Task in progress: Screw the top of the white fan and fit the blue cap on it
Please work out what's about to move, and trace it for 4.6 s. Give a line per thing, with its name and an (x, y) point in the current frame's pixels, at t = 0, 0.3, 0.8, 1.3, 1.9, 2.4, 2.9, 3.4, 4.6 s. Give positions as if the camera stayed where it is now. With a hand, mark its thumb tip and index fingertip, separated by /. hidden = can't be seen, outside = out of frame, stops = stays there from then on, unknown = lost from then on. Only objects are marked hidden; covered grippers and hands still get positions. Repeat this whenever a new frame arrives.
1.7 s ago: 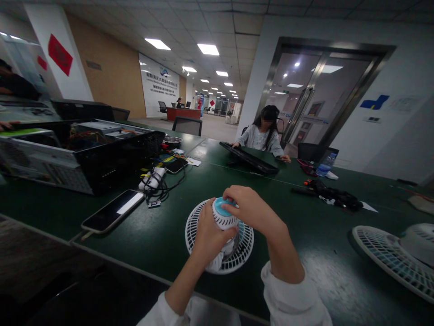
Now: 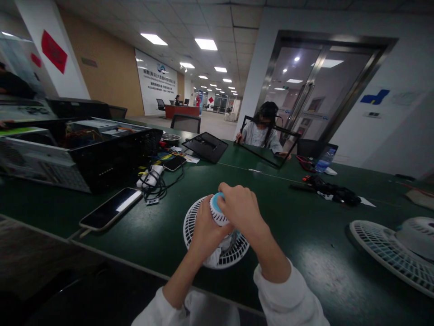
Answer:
right hand: (222, 196)/(221, 193) (227, 199)/(217, 197) (220, 198)/(221, 198) (231, 199)/(220, 197) (229, 202)/(218, 195) (222, 201)/(226, 201) (227, 192)/(218, 192) (229, 205)/(217, 201) unknown

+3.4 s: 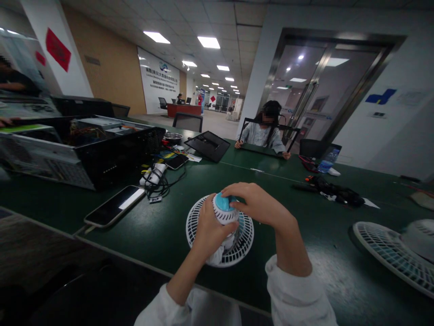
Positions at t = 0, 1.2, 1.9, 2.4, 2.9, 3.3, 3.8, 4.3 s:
small white fan: (222, 230) (222, 229) (223, 229) (222, 231) (222, 231) (261, 205) (331, 217) (318, 200)
round blue cap: (224, 202) (226, 200) (226, 201) (225, 201) (225, 202) (323, 236) (365, 255) (359, 249)
left hand: (232, 222)/(218, 196) (233, 223)/(217, 195) (232, 222)/(217, 196) (233, 222)/(219, 196) (235, 223)/(223, 196) (291, 242)/(304, 206) (362, 242)/(370, 242) (335, 224)/(340, 230)

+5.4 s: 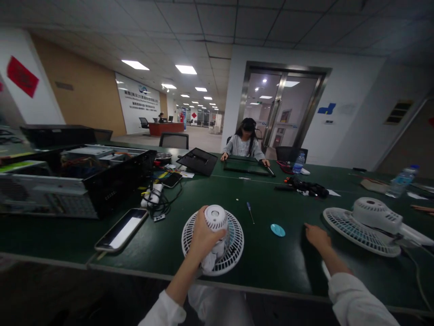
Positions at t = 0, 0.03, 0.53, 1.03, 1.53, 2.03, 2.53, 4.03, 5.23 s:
small screwdriver: (250, 211) (250, 211) (250, 211) (249, 209) (249, 207) (249, 205) (244, 186) (219, 192) (218, 195)
right hand: (310, 229)/(304, 225) (311, 230)/(304, 227) (298, 220)/(293, 221) (222, 215)/(218, 217) (216, 220)/(213, 223) (248, 208)/(248, 204) (244, 181)/(248, 173) (219, 190)/(217, 176) (220, 195)/(212, 180)

